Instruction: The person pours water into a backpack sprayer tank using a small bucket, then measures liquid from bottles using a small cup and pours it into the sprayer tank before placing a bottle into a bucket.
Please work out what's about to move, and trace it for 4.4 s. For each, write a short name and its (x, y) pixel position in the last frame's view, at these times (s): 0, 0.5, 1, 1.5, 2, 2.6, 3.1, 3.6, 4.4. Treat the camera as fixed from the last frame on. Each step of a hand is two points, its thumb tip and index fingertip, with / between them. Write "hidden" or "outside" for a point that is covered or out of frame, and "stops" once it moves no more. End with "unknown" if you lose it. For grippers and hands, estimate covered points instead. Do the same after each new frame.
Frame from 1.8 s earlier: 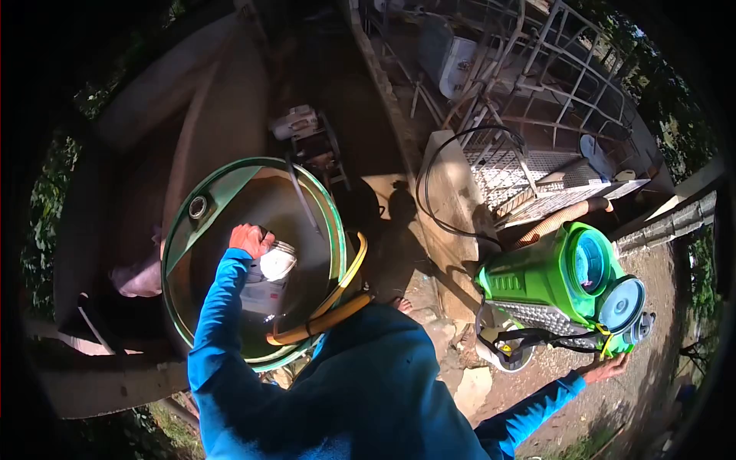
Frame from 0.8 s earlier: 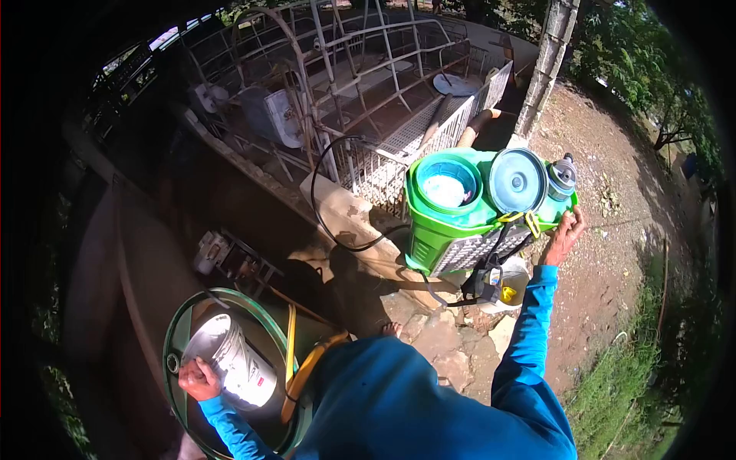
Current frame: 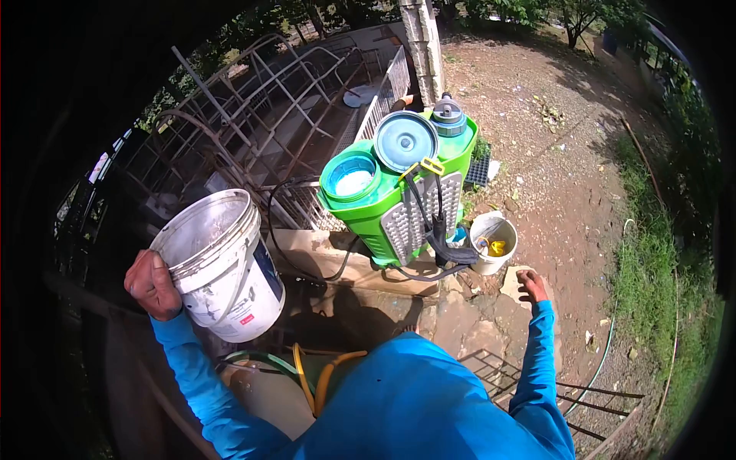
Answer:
small white bucket with red label: (223, 267) (280, 224) (291, 228) (290, 232) (288, 227) (292, 231) (307, 233) (304, 218) (289, 228)
left hand: (157, 257)/(159, 271) (219, 165)/(214, 186) (245, 160)/(233, 183) (254, 161)/(240, 184) (247, 152)/(232, 174) (261, 153)/(244, 174) (281, 152)/(262, 171) (282, 131)/(260, 153) (269, 139)/(246, 162)
right hand: (520, 273)/(518, 275) (484, 407)/(479, 411) (499, 387)/(494, 389) (486, 391)/(480, 393) (491, 384)/(485, 387) (491, 384)/(484, 385) (491, 381)/(485, 384) (489, 382)/(482, 385) (491, 375)/(484, 376)

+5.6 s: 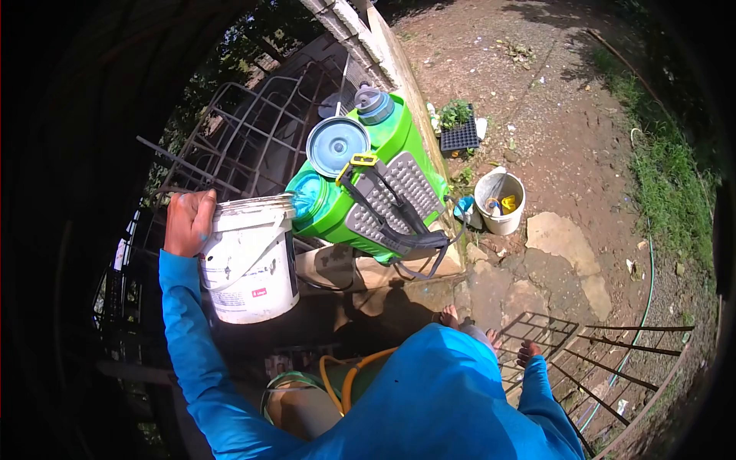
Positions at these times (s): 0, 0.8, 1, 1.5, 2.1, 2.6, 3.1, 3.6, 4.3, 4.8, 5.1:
small white bucket with red label: (250, 259) (252, 236) (253, 236) (244, 251) (240, 256) (240, 252) (243, 246) (236, 242) (237, 249) (258, 409) (324, 442)
left hand: (210, 191)/(202, 213) (226, 167)/(216, 184) (227, 167)/(217, 184) (221, 180)/(210, 199) (217, 182)/(203, 197) (228, 177)/(217, 190) (241, 168)/(235, 176) (240, 163)/(228, 171) (210, 197)/(210, 207) (217, 395)/(227, 407) (289, 430)/(293, 441)
right hand: (527, 339)/(521, 343) (526, 337)/(522, 340) (525, 337)/(521, 339) (523, 336)/(518, 340) (524, 333)/(518, 337) (527, 332)/(523, 336) (525, 329)/(521, 333) (525, 329)/(520, 334) (521, 324)/(519, 328) (521, 301)/(520, 308) (498, 297)/(502, 296)

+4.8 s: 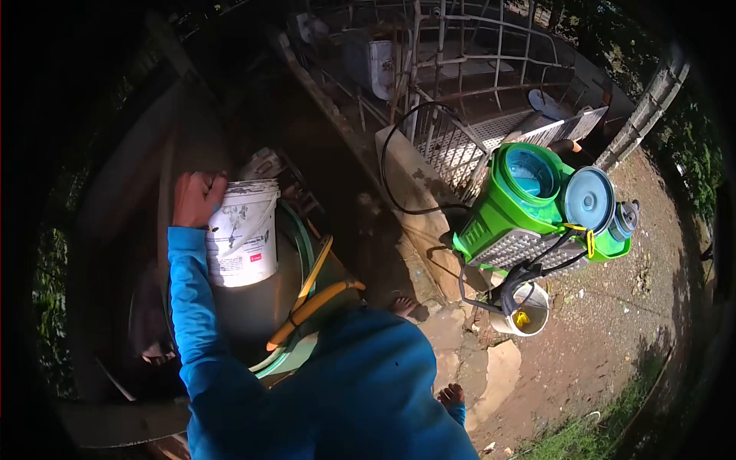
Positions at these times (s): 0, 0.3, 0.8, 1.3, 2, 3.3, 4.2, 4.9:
small white bucket with red label: (243, 233) (243, 297) (255, 296) (264, 286) (225, 270) (488, 129) (516, 141) (514, 133)
left hand: (222, 174)/(213, 193) (229, 253)/(219, 263) (244, 255)/(237, 261) (249, 255)/(242, 267) (196, 247)/(198, 261) (502, 69)/(476, 62) (549, 102)/(524, 85) (548, 96)/(524, 79)
right hand: (458, 383)/(450, 383) (459, 365)/(457, 365) (448, 364)/(443, 366) (451, 360)/(447, 364) (457, 335)/(452, 339) (426, 386)/(419, 384) (429, 381)/(424, 378) (428, 377)/(422, 375)

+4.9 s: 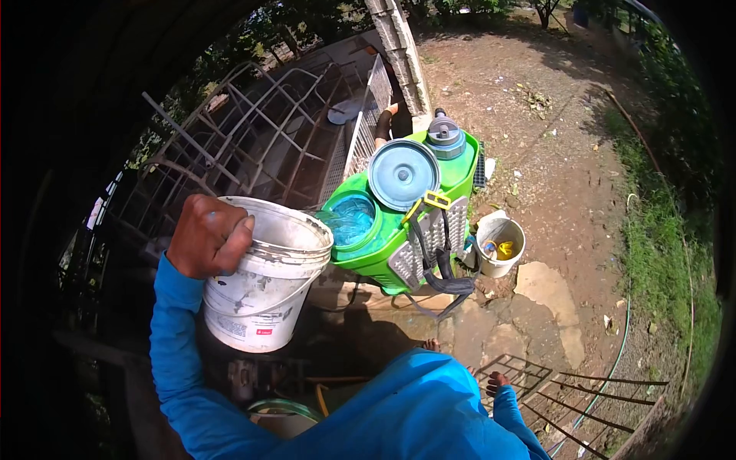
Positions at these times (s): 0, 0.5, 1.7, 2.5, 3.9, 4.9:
small white bucket with red label: (263, 276) (265, 273) (268, 257) (275, 258) (310, 288) hidden
left hand: (247, 226)/(230, 235) (257, 226)/(235, 236) (280, 211)/(257, 214) (305, 205)/(278, 203) (301, 262)/(294, 267) (317, 236)/(312, 236)
right hand: (492, 372)/(489, 375) (493, 369)/(489, 372) (490, 367)/(487, 370) (493, 369)/(488, 372) (508, 355)/(505, 360) (517, 357)/(517, 359)

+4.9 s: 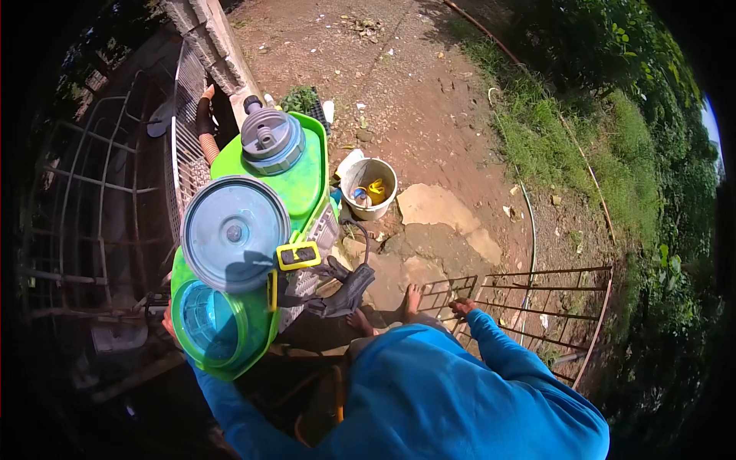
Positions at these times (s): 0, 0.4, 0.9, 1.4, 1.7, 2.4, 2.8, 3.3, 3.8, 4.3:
white plastic bottle with green neck ring: hidden (254, 151) (254, 151) (254, 151) (254, 151) (299, 142) (326, 138) (487, 238) (457, 259) (439, 303)
green bottle cap: (248, 138) (248, 138) (248, 138) (248, 138) (248, 138) (295, 128) (325, 123) (497, 214) (482, 258) (460, 311)
left hand: (188, 307)/(184, 309) (204, 327)/(199, 332) (212, 337)/(205, 344) (369, 318)/(373, 322) (395, 251)/(398, 256) (254, 125)/(231, 130) (336, 119)/(317, 118) (508, 215)/(495, 210) (482, 247)/(463, 245) (474, 318)/(466, 301)
right hand: (449, 303)/(449, 302) (478, 274)/(476, 275) (473, 282)/(471, 285) (483, 273)/(480, 277) (490, 253)/(486, 257) (492, 206)/(491, 212) (483, 226)/(481, 228) (508, 239)/(491, 232) (481, 276)/(473, 251) (462, 321)/(460, 300)

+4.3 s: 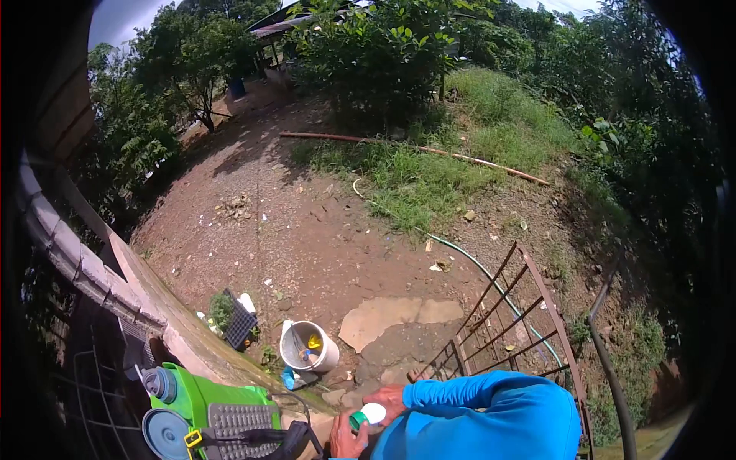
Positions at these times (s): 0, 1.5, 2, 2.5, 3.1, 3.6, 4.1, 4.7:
white plastic bottle with green neck ring: (374, 414) (348, 448) (296, 413) (302, 413) (270, 404) (191, 413) (144, 436) (134, 439)
green bottle cap: (358, 422) outside hidden hidden hidden hidden outside outside
left hand: (369, 422)/(356, 412) outside outside outside outside outside outside outside
right hand: (383, 422)/(369, 409) outside/(332, 459) (280, 450)/(270, 425) (278, 446)/(271, 421) (250, 445)/(238, 414) (183, 449)/(156, 421) (146, 459)/(110, 441) (135, 456)/(98, 444)

